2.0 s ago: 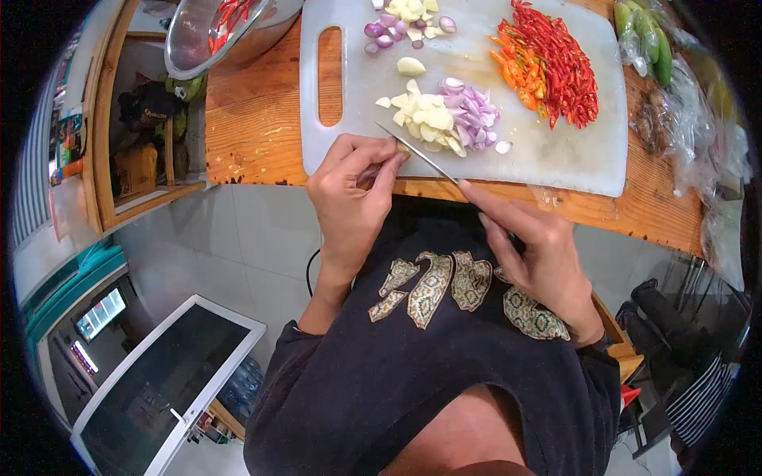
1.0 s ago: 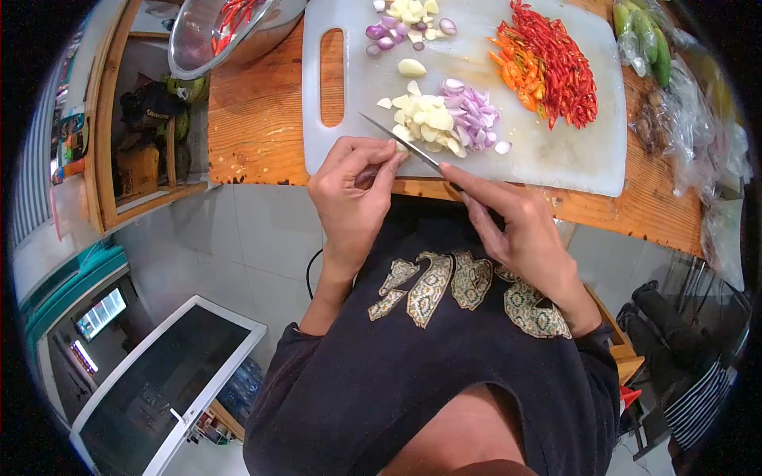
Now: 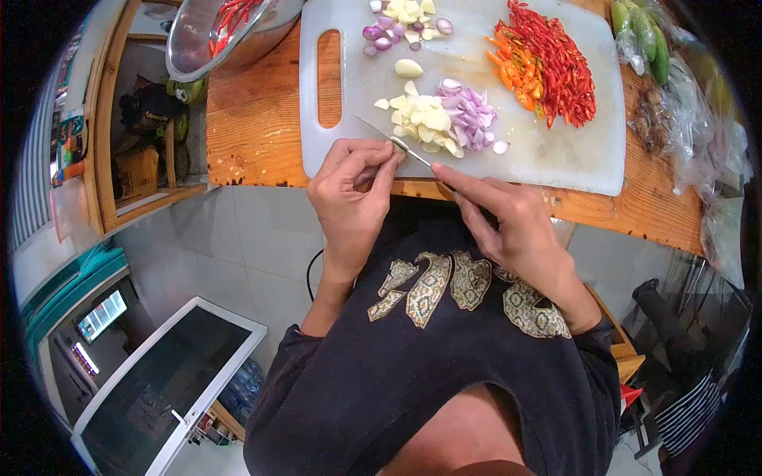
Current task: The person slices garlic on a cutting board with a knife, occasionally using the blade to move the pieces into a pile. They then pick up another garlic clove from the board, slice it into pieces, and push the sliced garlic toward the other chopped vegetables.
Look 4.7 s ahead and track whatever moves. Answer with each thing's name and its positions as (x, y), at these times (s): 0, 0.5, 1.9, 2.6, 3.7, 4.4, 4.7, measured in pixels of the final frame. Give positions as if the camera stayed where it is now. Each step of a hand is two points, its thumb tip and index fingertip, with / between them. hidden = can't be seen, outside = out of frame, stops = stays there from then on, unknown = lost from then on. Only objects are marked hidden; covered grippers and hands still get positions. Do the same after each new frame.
black-handled kitchen knife: (425, 163) (445, 163) (457, 173) (447, 171) (435, 165) (435, 167) (429, 167)
peeled garlic clove: (396, 148) (381, 144) (395, 138) stops
right hand: (463, 204)/(439, 166) (483, 209)/(473, 155) (497, 227)/(481, 187) (485, 220)/(467, 178) (468, 207)/(448, 167) (468, 209)/(450, 166) (467, 217)/(445, 174)

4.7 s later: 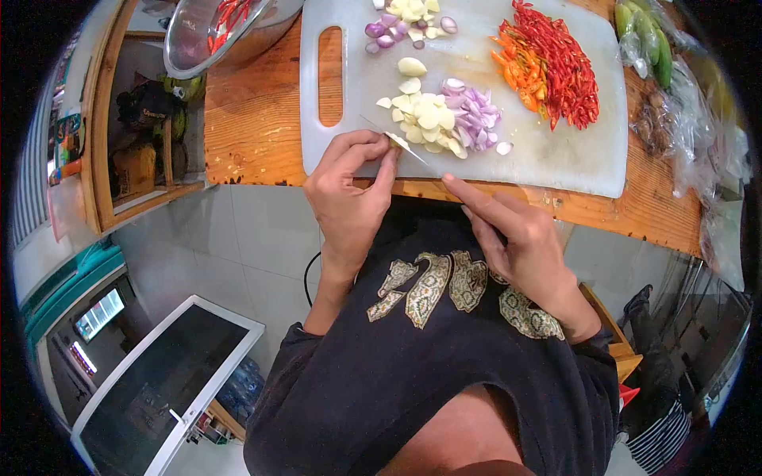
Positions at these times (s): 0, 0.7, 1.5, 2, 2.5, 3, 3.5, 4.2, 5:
black-handled kitchen knife: (432, 168) (431, 169) (429, 163) (431, 159) (425, 157) (432, 163) (433, 161) (418, 151) (473, 136)
left hand: (391, 151)/(386, 141) (391, 153)/(384, 141) (392, 151)/(384, 141) (396, 151)/(388, 138) (395, 150)/(386, 141) (397, 151)/(389, 141) (398, 151)/(389, 142) (395, 147)/(389, 138) (408, 128)/(409, 106)
right hand: (469, 218)/(449, 175) (469, 216)/(449, 173) (465, 207)/(447, 165) (461, 201)/(447, 158) (458, 202)/(439, 159) (466, 208)/(450, 165) (468, 198)/(451, 160) (452, 196)/(434, 150) (509, 189)/(512, 154)

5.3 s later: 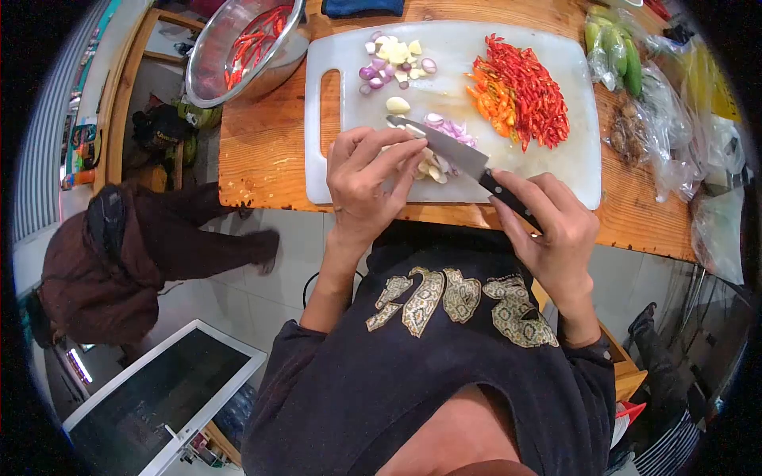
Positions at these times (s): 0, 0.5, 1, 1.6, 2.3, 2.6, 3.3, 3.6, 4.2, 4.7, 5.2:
black-handled kitchen knife: (466, 159) (481, 168) (550, 165) (533, 133) (471, 64) (508, 92) (412, 193) (426, 193) (435, 196) (454, 207) (431, 199)
peeled garlic clove: (398, 105) (398, 105) (395, 106) (343, 88) (370, 73) (351, 81) (363, 169) (365, 166) (368, 168) (371, 169) (378, 175)
left hand: (416, 158)/(421, 142) (423, 157)/(439, 138) (383, 117)/(394, 94) (347, 95)/(343, 80) (379, 82)/(361, 67) (358, 88)/(344, 78) (361, 174)/(354, 163) (365, 178)/(360, 159) (389, 180)/(390, 166) (375, 152)/(368, 138) (381, 182)/(378, 168)
right hand: (501, 203)/(501, 174) (516, 210)/(517, 183) (565, 208)/(569, 181) (562, 174)/(560, 145) (515, 94)/(503, 67) (552, 121)/(536, 96) (451, 229)/(427, 194) (461, 238)/(445, 199) (468, 240)/(449, 202) (489, 251)/(475, 208) (473, 247)/(446, 207)

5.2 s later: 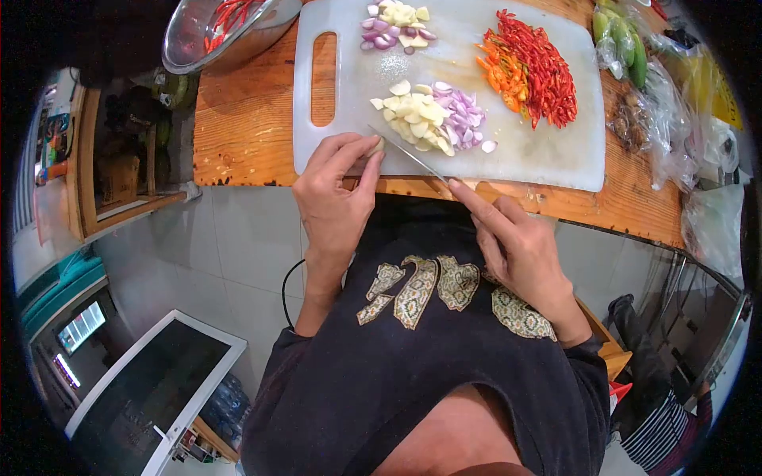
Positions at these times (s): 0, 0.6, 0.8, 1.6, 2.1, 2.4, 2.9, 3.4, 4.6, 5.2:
black-handled kitchen knife: (435, 174) (426, 166) (439, 181) (419, 166) (429, 173) (414, 163) (416, 164) (427, 170) (424, 167) (423, 163)
right hand: (479, 226)/(454, 182) (472, 219)/(446, 172) (486, 237)/(459, 190) (464, 215)/(436, 173) (475, 223)/(448, 179) (459, 208)/(432, 164) (462, 209)/(436, 169) (473, 218)/(449, 174) (471, 206)/(446, 170) (464, 197)/(442, 161)

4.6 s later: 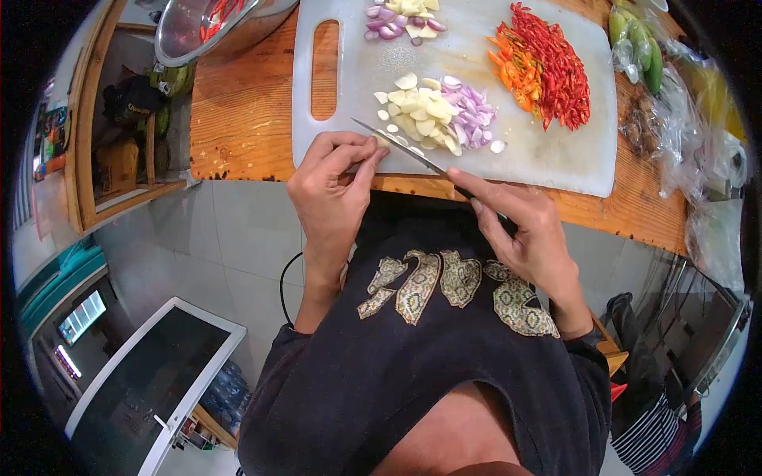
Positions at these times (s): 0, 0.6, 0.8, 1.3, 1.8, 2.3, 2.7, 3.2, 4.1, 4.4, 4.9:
black-handled kitchen knife: (431, 167) (430, 162) (428, 168) (417, 161) (421, 167) (422, 158) (458, 146) (472, 138) (522, 145) (511, 148) (540, 149)
left hand: (378, 152)/(373, 141) (376, 150)/(372, 140) (376, 152)/(370, 142) (377, 150)/(371, 141) (376, 153)/(371, 147) (377, 152)/(371, 143) (346, 122)/(343, 102) (368, 115)/(371, 99) (381, 116)/(390, 100) (396, 131)/(442, 101) (374, 125)/(372, 113)
right hand: (477, 208)/(454, 171) (471, 198)/(450, 161) (475, 212)/(453, 173) (461, 198)/(440, 159) (467, 212)/(444, 167) (461, 196)/(442, 157) (493, 194)/(493, 146) (502, 185)/(510, 144) (546, 198)/(557, 164) (538, 200)/(545, 168) (562, 204)/(567, 169)

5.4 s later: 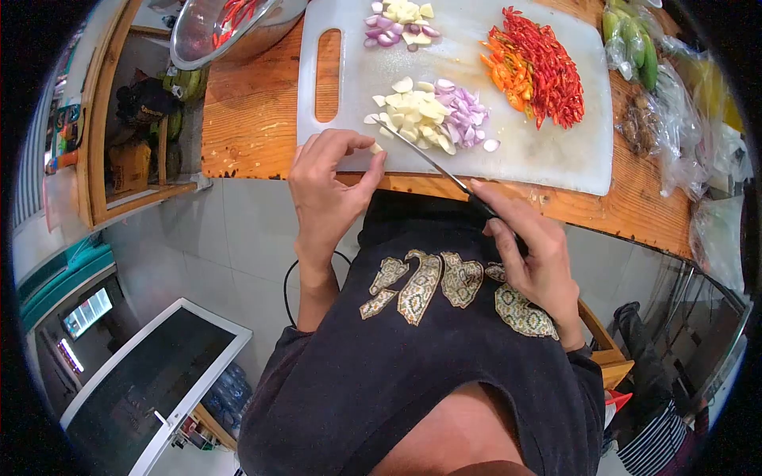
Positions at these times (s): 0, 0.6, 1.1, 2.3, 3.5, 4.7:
black-handled kitchen knife: (451, 178) (443, 183) (433, 179) (431, 169) (426, 172) (421, 169)
left hand: (376, 154)/(366, 143) (361, 161)/(361, 141) (374, 151)/(367, 136) stops
right hand: (491, 226)/(479, 181) (482, 229)/(467, 185) (470, 223)/(454, 181) (470, 212)/(452, 171) (470, 217)/(451, 178) (467, 208)/(444, 176)

